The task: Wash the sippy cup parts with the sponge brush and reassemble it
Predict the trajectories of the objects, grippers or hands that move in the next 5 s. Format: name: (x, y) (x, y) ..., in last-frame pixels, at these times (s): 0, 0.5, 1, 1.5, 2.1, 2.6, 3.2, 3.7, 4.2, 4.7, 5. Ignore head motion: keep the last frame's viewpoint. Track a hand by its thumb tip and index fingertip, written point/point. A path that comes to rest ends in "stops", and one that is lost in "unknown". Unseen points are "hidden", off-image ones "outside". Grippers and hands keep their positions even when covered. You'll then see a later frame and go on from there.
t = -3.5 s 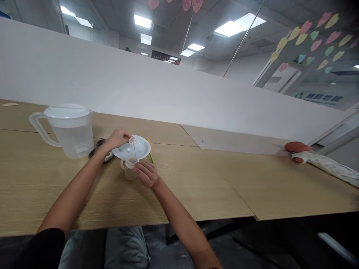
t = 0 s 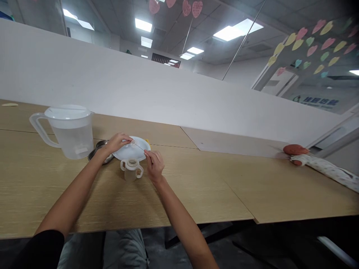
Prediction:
clear straw with round disc: (132, 143) (131, 141) (129, 144) (133, 149) (141, 130) (148, 145) (134, 160) (133, 164) stops
thin wire straw brush: (140, 148) (141, 148) (151, 150) (143, 149) (139, 151) (142, 152) (142, 152) (138, 152) stops
left hand: (132, 142)/(134, 143) (131, 140)/(133, 141) (127, 143)/(130, 144) (132, 151)/(135, 152) (140, 133)/(142, 131) (146, 147)/(145, 150) (131, 160)/(135, 162) (120, 126)/(125, 125) (52, 127)/(37, 126) (48, 135)/(41, 129) (65, 115)/(64, 108)
right hand: (146, 155)/(142, 152) (149, 154)/(146, 156) (161, 147)/(159, 148) (152, 149)/(149, 150) (150, 151)/(147, 149) (150, 151)/(147, 151) (150, 151)/(146, 151) (150, 153)/(147, 153) (151, 154)/(150, 152) stops

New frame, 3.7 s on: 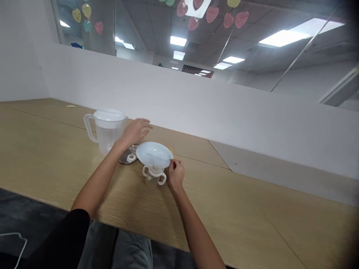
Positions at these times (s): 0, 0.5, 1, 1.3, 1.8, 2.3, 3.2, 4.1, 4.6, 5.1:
white screw collar ring: (131, 158) (131, 158) (131, 158) (131, 158) (131, 158) (133, 147) (170, 167) (163, 165) (156, 168) (154, 167)
translucent silicone nipple: (131, 156) (131, 156) (131, 156) (131, 156) (131, 156) (141, 157) (168, 161) (164, 160) (157, 164) (156, 164)
left hand: (148, 131)/(153, 130) (95, 124)/(86, 122) (91, 130)/(88, 124) (107, 116)/(107, 110) (132, 154)/(130, 152) (133, 145)/(132, 142) (168, 157)/(168, 159) (150, 165)/(153, 153) (154, 176)/(154, 161) (155, 180)/(156, 157)
right hand: (172, 162)/(169, 161) (172, 162)/(171, 161) (172, 162)/(171, 161) (172, 162)/(172, 161) (172, 161)/(172, 160) (180, 159)/(176, 158) (163, 170)/(173, 160) (161, 170)/(167, 160) (159, 171)/(159, 165) (151, 181)/(147, 179)

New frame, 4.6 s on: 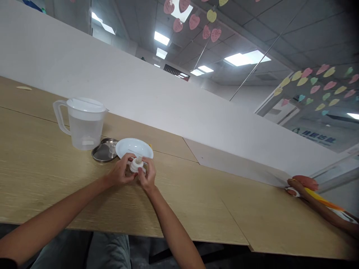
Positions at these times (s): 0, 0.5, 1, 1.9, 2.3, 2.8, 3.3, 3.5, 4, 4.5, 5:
clear dome cap: (111, 146) (111, 146) (111, 146) (111, 146) (111, 146) (111, 145) (107, 138) (129, 151) (139, 158) stops
left hand: (135, 173)/(136, 158) (136, 177)/(137, 154) (137, 172)/(136, 148) (138, 172)/(138, 148) (138, 172)/(139, 149) (114, 147)/(116, 136) (111, 140)/(105, 132) (129, 158)/(129, 145) (136, 164)/(140, 151) (134, 166)/(140, 155) (134, 166)/(138, 154)
right hand: (140, 168)/(141, 161) (132, 179)/(128, 177) (143, 169)/(142, 167) (134, 166)/(143, 155) (134, 165)/(144, 155) (133, 167)/(142, 155) (137, 165)/(146, 154) (132, 173)/(148, 160) (139, 167)/(149, 156) (137, 169)/(146, 158) (136, 168)/(145, 157)

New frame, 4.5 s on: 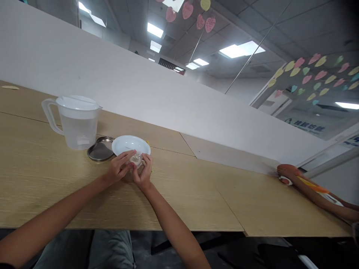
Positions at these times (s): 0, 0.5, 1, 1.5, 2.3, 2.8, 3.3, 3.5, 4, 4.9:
clear dome cap: (136, 158) (135, 158) (136, 158) (136, 158) (137, 157) (140, 159) (156, 153) (149, 154) (140, 154) hidden
left hand: (131, 164)/(136, 152) (131, 163)/(135, 152) (130, 163)/(135, 152) (130, 164)/(134, 153) (135, 170)/(132, 148) stops
right hand: (134, 166)/(142, 155) (133, 166)/(142, 154) (133, 166)/(142, 154) (132, 166)/(140, 153) (134, 165)/(141, 154) (134, 161)/(144, 151) (149, 155)/(158, 147) (143, 153)/(151, 147) (139, 156)/(140, 150) (131, 167)/(135, 159)

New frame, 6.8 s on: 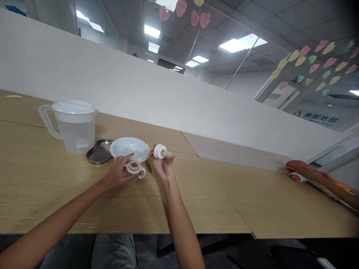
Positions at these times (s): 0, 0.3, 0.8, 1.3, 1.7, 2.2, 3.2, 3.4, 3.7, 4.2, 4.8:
clear straw with round disc: (147, 152) (144, 153) (138, 155) hidden hidden hidden hidden hidden hidden hidden hidden
white screw collar ring: (159, 152) (155, 150) (145, 154) (140, 155) (139, 156) (136, 156) (136, 156) (133, 155) (124, 148) (117, 147) (118, 151)
translucent silicone nipple: (167, 154) (161, 151) (146, 154) (141, 153) hidden hidden (133, 152) (134, 152) (128, 146) (123, 146) (127, 144)
left hand: (137, 174)/(134, 154) (137, 174)/(134, 155) (137, 175)/(135, 154) (137, 174)/(135, 154) (137, 174)/(135, 155) (137, 174)/(135, 155) (117, 152)/(120, 149) (119, 153)/(121, 150) (123, 155)/(121, 145) (119, 152)/(120, 145) (123, 156)/(122, 145)
right hand: (172, 151)/(156, 149) (167, 152)/(152, 146) (141, 154)/(142, 150) (137, 157)/(141, 148) (140, 155)/(140, 151) (146, 151)/(142, 153) (136, 149)/(135, 149) (136, 149)/(134, 149) (128, 144)/(124, 143) (122, 149)/(121, 145) (123, 148)/(120, 148)

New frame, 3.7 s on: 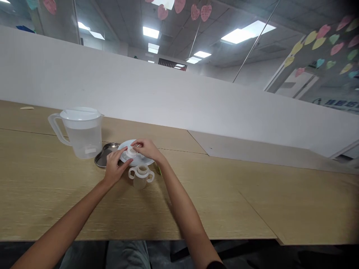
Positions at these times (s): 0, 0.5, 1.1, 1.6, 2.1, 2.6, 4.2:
white screw collar ring: (131, 152) (124, 152) (125, 155) (128, 155) (128, 154) (141, 149) (146, 156)
translucent silicone nipple: (135, 149) (129, 149) (134, 147) (137, 145) (137, 148) (135, 157) (135, 157)
left hand: (131, 158)/(128, 148) (126, 156)/(126, 148) (131, 159)/(129, 148) (131, 160)/(128, 148) (129, 159)/(126, 147) (127, 156)/(117, 141) unknown
right hand: (134, 147)/(130, 146) (129, 152)/(127, 148) (130, 152)/(126, 151) (137, 144)/(135, 143) (134, 148)/(132, 147) (145, 153)/(141, 145) (152, 148)/(148, 143)

